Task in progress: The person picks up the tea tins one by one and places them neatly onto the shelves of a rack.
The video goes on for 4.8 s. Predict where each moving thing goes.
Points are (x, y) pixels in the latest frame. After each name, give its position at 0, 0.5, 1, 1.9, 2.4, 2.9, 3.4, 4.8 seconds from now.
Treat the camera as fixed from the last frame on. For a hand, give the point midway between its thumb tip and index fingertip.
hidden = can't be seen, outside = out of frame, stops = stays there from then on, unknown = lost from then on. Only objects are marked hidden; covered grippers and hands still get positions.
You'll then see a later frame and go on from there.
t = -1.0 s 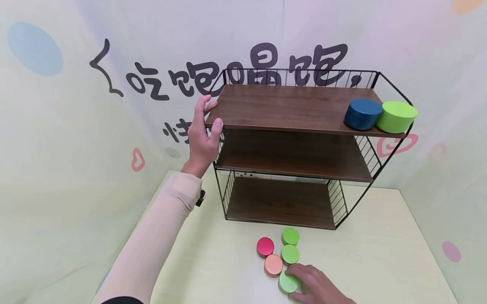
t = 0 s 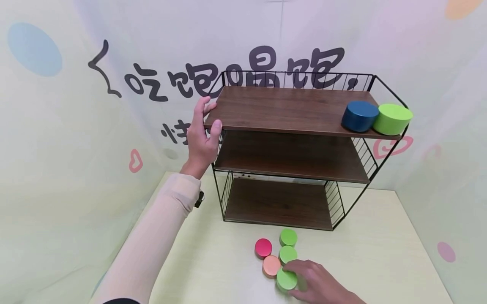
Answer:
lime green round tea tin: (286, 280) (290, 267) (293, 248) (306, 214) (310, 193) (317, 170) (324, 143) (330, 113)
right hand: (279, 279) (282, 267) (286, 249) (299, 215) (304, 194) (310, 171) (317, 144) (321, 113)

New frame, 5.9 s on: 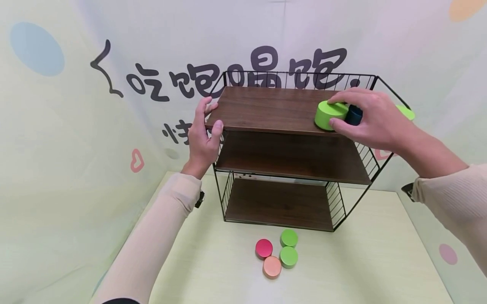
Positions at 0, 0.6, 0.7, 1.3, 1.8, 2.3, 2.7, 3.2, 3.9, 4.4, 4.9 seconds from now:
right hand: (323, 115) (323, 113) (323, 112) (332, 116) (328, 138) (313, 169) (302, 188) (292, 209) (285, 225) (282, 231) (280, 241)

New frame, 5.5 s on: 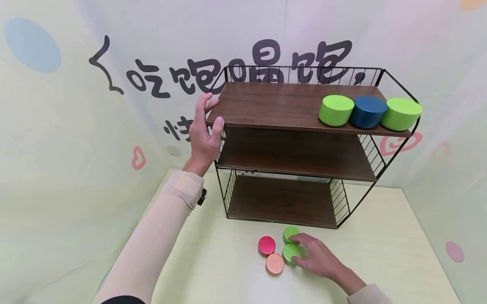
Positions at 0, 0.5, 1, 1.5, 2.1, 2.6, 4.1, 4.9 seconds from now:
lime green round tea tin: (291, 254) (291, 254) (291, 254) (292, 253) (292, 254) (292, 253) (295, 246) (292, 237)
right hand: (283, 249) (284, 254) (284, 255) (283, 253) (282, 252) (282, 252) (285, 245) (282, 238)

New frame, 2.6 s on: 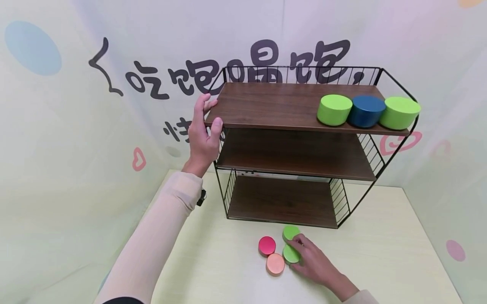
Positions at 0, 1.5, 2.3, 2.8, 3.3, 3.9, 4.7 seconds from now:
lime green round tea tin: (291, 253) (294, 245) (292, 237) (292, 229) (294, 222) (298, 208) (299, 178)
right hand: (283, 252) (285, 245) (282, 239) (281, 230) (284, 222) (287, 209) (288, 178)

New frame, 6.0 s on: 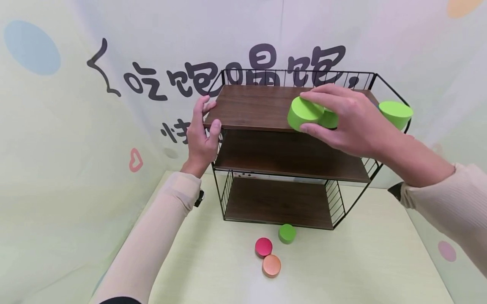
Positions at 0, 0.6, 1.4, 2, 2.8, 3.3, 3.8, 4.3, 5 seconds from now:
right hand: (296, 114) (294, 109) (293, 107) (305, 116) (303, 161) (295, 182) (288, 202) (287, 212) (285, 218)

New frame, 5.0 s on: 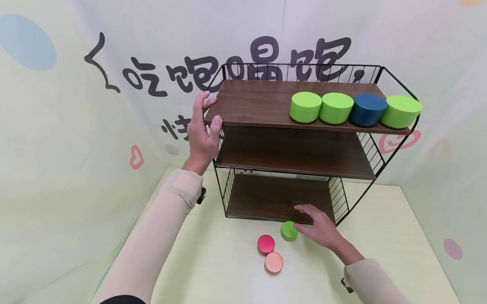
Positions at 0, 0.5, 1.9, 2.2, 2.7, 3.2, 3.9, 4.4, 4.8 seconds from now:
lime green round tea tin: (289, 231) (289, 231) (291, 231) (290, 231) (291, 232) (290, 228) (286, 220) (286, 207) (288, 190)
right hand: (287, 216) (282, 226) (281, 230) (281, 230) (281, 230) (280, 228) (275, 221) (275, 206) (276, 191)

